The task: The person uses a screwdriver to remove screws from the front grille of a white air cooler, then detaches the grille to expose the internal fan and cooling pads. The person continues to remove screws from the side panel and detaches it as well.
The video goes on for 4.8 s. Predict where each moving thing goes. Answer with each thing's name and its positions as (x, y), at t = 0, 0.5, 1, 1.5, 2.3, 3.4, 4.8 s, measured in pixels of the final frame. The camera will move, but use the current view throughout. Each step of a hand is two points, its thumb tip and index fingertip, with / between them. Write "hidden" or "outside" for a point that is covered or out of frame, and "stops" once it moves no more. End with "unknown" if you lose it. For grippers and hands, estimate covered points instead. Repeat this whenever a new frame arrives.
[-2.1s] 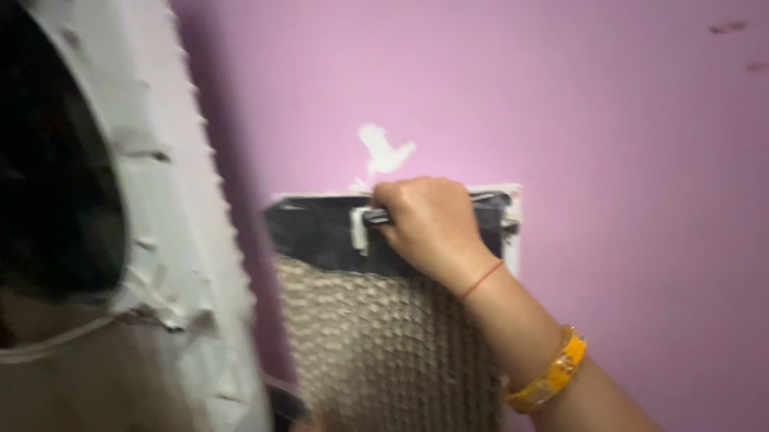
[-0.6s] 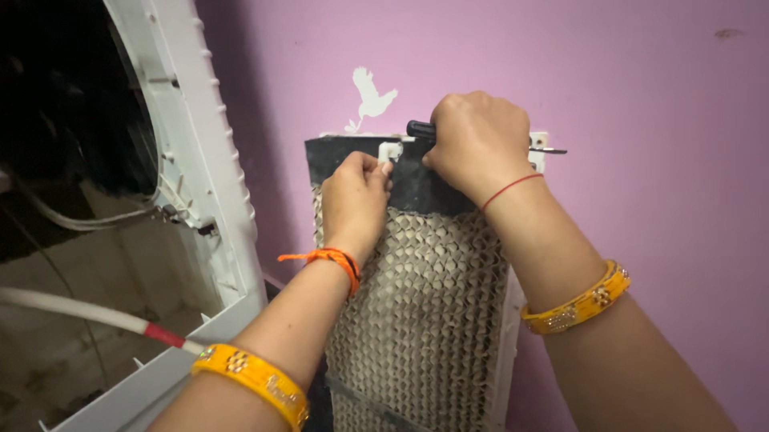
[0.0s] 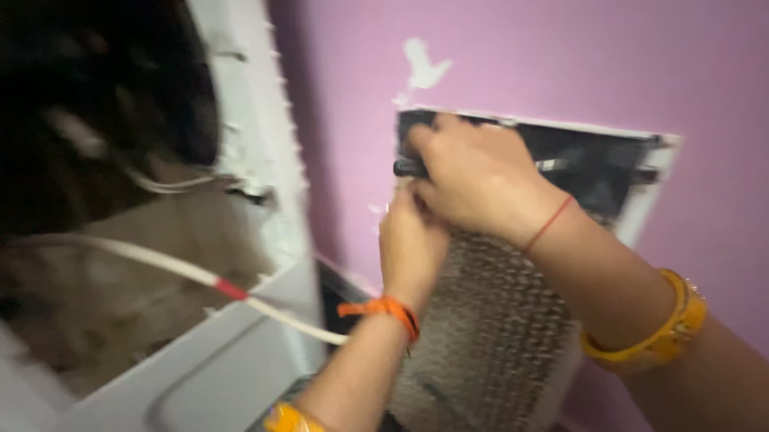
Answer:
black-handled screwdriver: (415, 169) (283, 280) (298, 291) (166, 387) (229, 241) outside (255, 285)
detached panel with honeycomb cooling pad: (505, 288) (462, 203) stops
white air cooler: (156, 216) (156, 216) (31, 150) outside outside outside outside
left hand: (437, 204)/(429, 193) (217, 370)/(226, 326) (205, 387)/(167, 368) outside (178, 191)/outside outside (186, 268)/(186, 258)
right hand: (422, 190)/(425, 154) (283, 300)/(274, 281) (256, 329)/(267, 293) (155, 394)/(152, 374) (223, 258)/(206, 229) outside (237, 297)/(237, 275)

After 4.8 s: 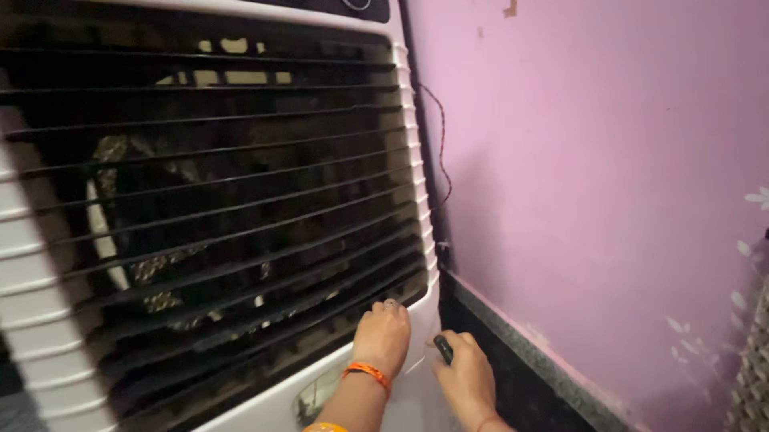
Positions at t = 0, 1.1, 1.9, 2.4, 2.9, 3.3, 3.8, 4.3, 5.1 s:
black-handled screwdriver: (443, 349) (457, 307) (445, 322) (430, 312) (346, 369) (369, 373) (369, 395) (381, 398) (337, 319)
white air cooler: (222, 222) (203, 233) (260, 248) (215, 267) (252, 301) (331, 311) (286, 327) (319, 302) (292, 340)
left hand: (397, 324)/(396, 317) (399, 355)/(381, 322) (435, 289)/(383, 249) (407, 306)/(378, 262) (279, 373)/(238, 317) (302, 389)/(264, 348) (321, 393)/(315, 354) (314, 405)/(308, 359) outside/(305, 416)
right hand: (431, 355)/(432, 339) (440, 300)/(438, 304) (429, 298)/(424, 312) (419, 297)/(414, 317) (328, 377)/(339, 350) (355, 389)/(350, 369) (371, 407)/(370, 381) (365, 421)/(377, 396) (317, 348)/(343, 349)

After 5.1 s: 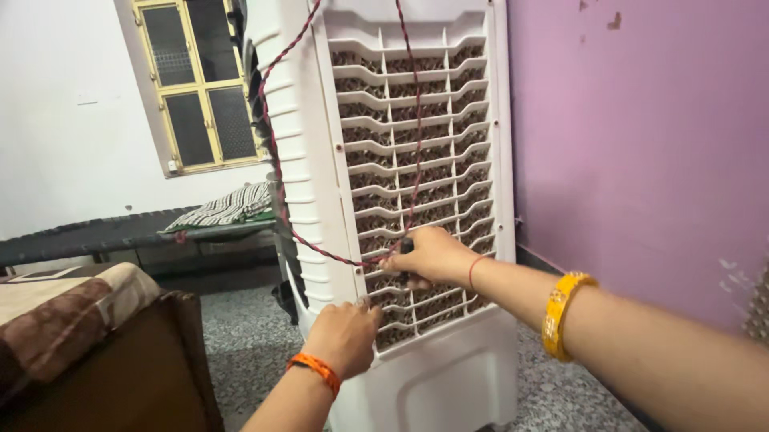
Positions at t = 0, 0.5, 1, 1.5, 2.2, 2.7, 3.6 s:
black-handled screwdriver: (406, 250) (341, 288) (369, 282) (369, 280) (365, 280) (367, 274) (341, 275)
left hand: (362, 337)/(366, 327) (323, 305)/(307, 300) (328, 296)/(272, 245) (337, 296)/(252, 242) (336, 294)/(257, 241) (335, 304)/(252, 240) (330, 305)/(247, 242)
right hand: (387, 267)/(407, 276) (353, 273)/(346, 271) (384, 283)/(375, 278) (377, 281)/(375, 277) (374, 292)/(368, 284) (365, 276)/(373, 272) (351, 273)/(364, 276)

